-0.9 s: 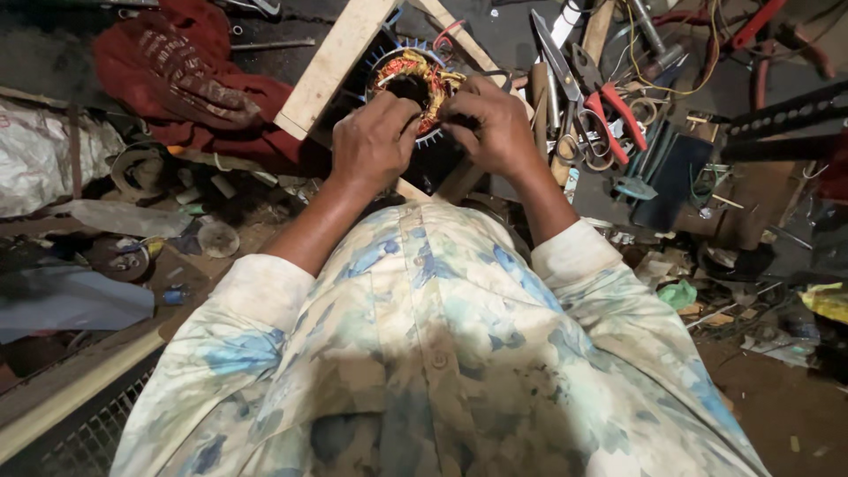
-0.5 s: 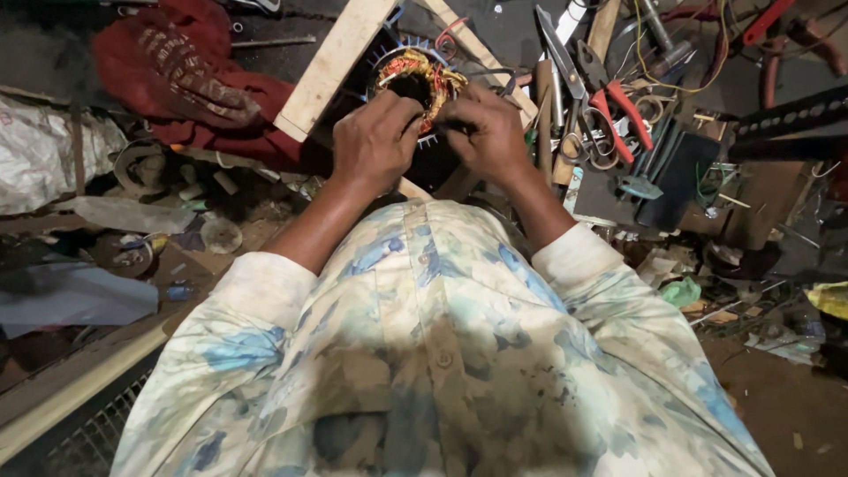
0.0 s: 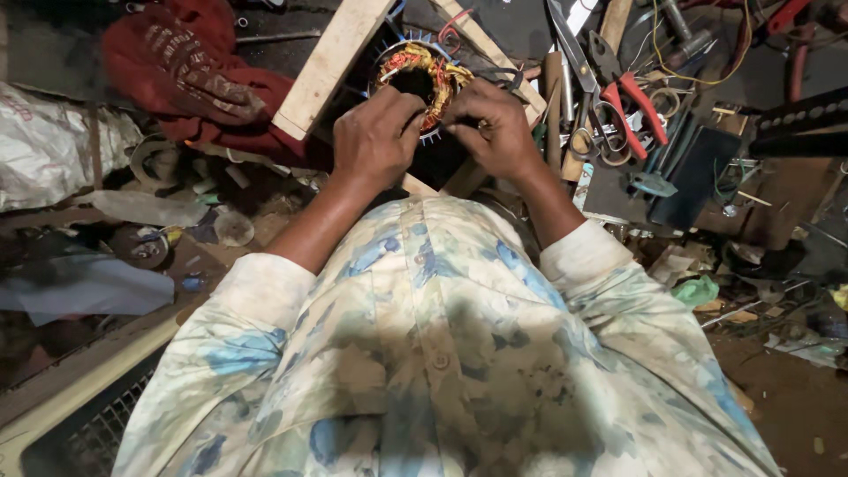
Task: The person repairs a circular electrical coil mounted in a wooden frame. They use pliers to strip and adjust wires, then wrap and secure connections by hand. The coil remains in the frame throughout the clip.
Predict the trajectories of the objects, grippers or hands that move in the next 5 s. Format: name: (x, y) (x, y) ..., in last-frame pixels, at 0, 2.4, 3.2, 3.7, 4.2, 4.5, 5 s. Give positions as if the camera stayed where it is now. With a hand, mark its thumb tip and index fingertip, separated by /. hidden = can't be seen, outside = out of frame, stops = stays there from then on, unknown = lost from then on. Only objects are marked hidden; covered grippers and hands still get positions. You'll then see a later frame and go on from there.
left hand: (422, 119)/(421, 108) (361, 54)/(332, 44) (367, 50)/(346, 13) (381, 34)/(354, 16) (384, 30)/(354, 17) (385, 28)/(355, 13) (392, 26)/(358, 15)
right hand: (451, 127)/(449, 118) (458, 144)/(458, 130) (463, 121)/(473, 118) (483, 87)/(498, 73) (488, 57)/(498, 53) (490, 67)/(497, 50) (476, 78)/(471, 46)

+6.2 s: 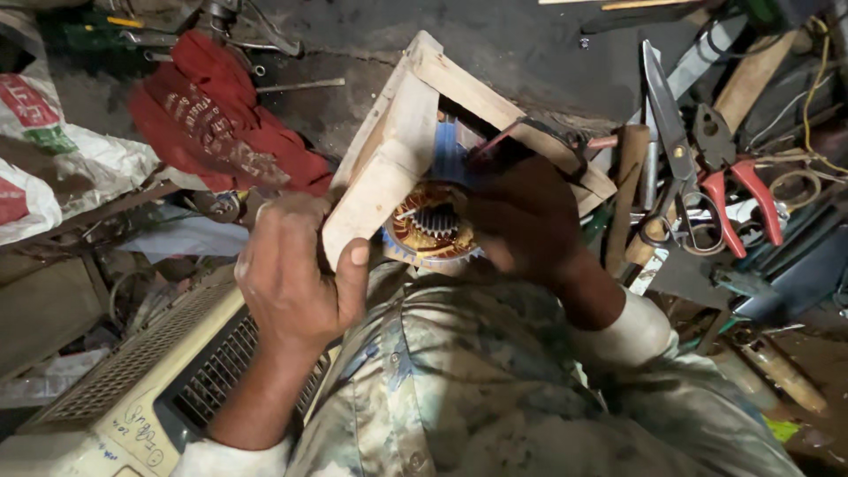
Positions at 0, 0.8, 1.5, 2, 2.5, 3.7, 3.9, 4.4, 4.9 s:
left hand: (362, 233)/(326, 206) (365, 230)/(335, 205) (356, 230)/(326, 216) (360, 231)/(323, 208) (356, 233)/(319, 215) (468, 279)/(477, 263) (466, 277)/(472, 269) (457, 284)/(463, 276) (441, 260)/(445, 257)
right hand: (468, 218)/(464, 206) (474, 208)/(488, 193) (445, 199)/(455, 185) (470, 205)/(490, 176) (440, 284)/(444, 265) (499, 260)/(504, 256) (493, 270)/(501, 262) (479, 274)/(489, 276) (492, 249)/(502, 250)

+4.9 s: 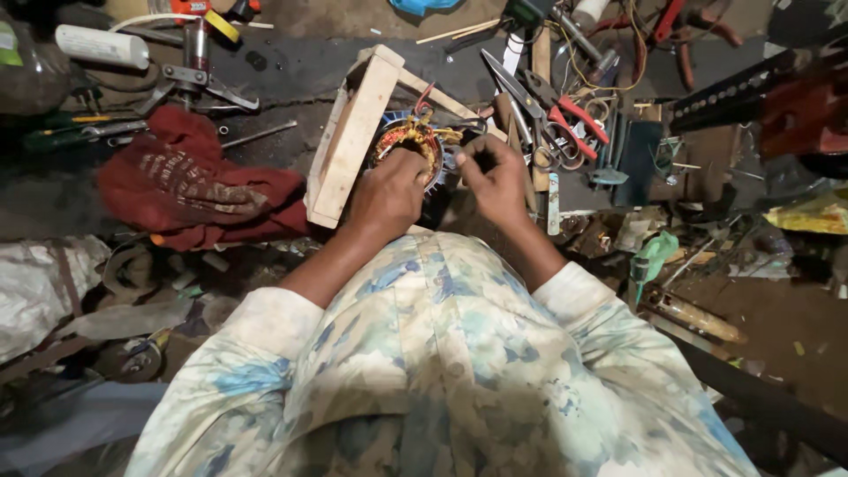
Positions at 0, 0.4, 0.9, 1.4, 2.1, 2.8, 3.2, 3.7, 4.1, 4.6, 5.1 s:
slim metal knife: (519, 119) (519, 119) (519, 119) (519, 119) (519, 119) (519, 119) (515, 113) (516, 176) (479, 173) (458, 159) (447, 159)
left hand: (422, 175)/(424, 170) (418, 174)/(420, 167) (423, 175)/(428, 163) (436, 161)/(435, 154) (437, 167)/(438, 157) (435, 175)/(438, 169) (432, 172)/(435, 167) (437, 169)/(440, 162) stops
right hand: (452, 157)/(458, 158) (434, 168)/(443, 150) (456, 137)/(456, 137) (463, 132)/(458, 142) (451, 165)/(459, 154) (511, 110)/(532, 108) (513, 122)/(525, 109) (520, 159)/(501, 151) (493, 169)/(474, 164) (467, 165)/(464, 160) (445, 174)/(444, 151)

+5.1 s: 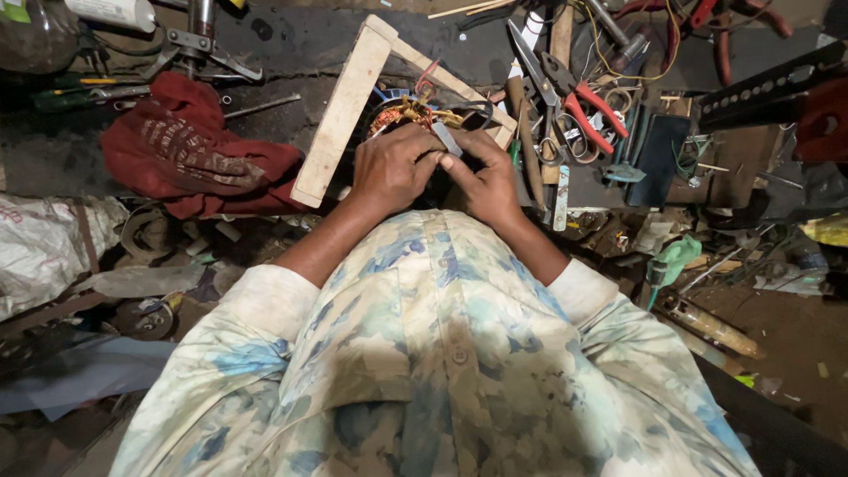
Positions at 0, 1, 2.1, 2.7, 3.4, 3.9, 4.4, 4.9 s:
slim metal knife: (450, 143) (444, 158) (453, 161) (484, 153) (502, 139) (454, 156) (456, 158) (464, 154)
left hand: (439, 153)/(441, 145) (436, 168)/(443, 152) (440, 160)/(444, 153) (443, 158)/(445, 149) (445, 167)/(449, 158) (440, 168)/(452, 154) (441, 164)/(456, 144) (448, 160)/(459, 144)
right hand: (443, 159)/(444, 135) (444, 173)/(439, 137) (457, 180)/(464, 167) (479, 165)/(483, 151) (499, 144)/(496, 136) (479, 167)/(457, 163) (465, 165)/(454, 167) (468, 177)/(463, 142)

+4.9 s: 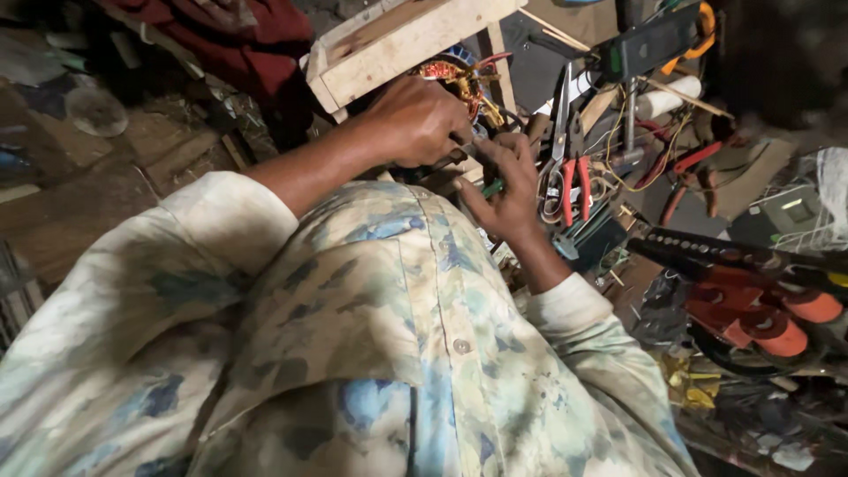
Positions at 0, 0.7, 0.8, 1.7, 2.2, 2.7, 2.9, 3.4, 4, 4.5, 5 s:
slim metal knife: (477, 156) (465, 192) (470, 191) (441, 167) (460, 173) (441, 175) (458, 176) (443, 194) (448, 194) (459, 174) (486, 184)
left hand: (447, 147)/(465, 139) (441, 161)/(449, 154) (434, 160)/(445, 154) (438, 158)/(443, 152) (446, 161)/(449, 154) (444, 164)/(448, 156) (447, 165)/(451, 157) (445, 167)/(450, 161) (448, 170)/(452, 165) (442, 167)/(452, 158) (444, 164)/(450, 157)
right hand: (460, 176)/(479, 143) (474, 193)/(485, 175) (471, 195)/(480, 183) (436, 180)/(449, 166) (462, 186)/(473, 176) (439, 186)/(454, 174) (464, 185)/(473, 178) (452, 185)/(465, 169) (454, 189)/(463, 181) (449, 181)/(467, 166) (477, 187)/(487, 181)

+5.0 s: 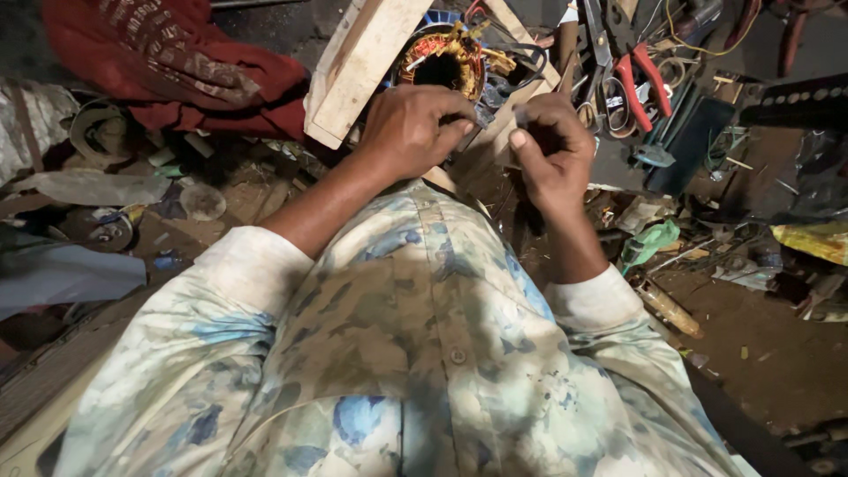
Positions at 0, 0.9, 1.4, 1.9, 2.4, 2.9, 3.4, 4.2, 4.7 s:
slim metal knife: (521, 127) (475, 132) (480, 147) (477, 154) (472, 149) (470, 134) (499, 185) (522, 181) (509, 152)
right hand: (512, 134)/(520, 123) (484, 136)/(493, 130) (484, 159)/(496, 140) (495, 155)/(500, 145) (483, 155)/(489, 142) (476, 145)/(487, 126) (520, 125)/(523, 114) (517, 145)/(535, 125) (503, 138)/(519, 127)

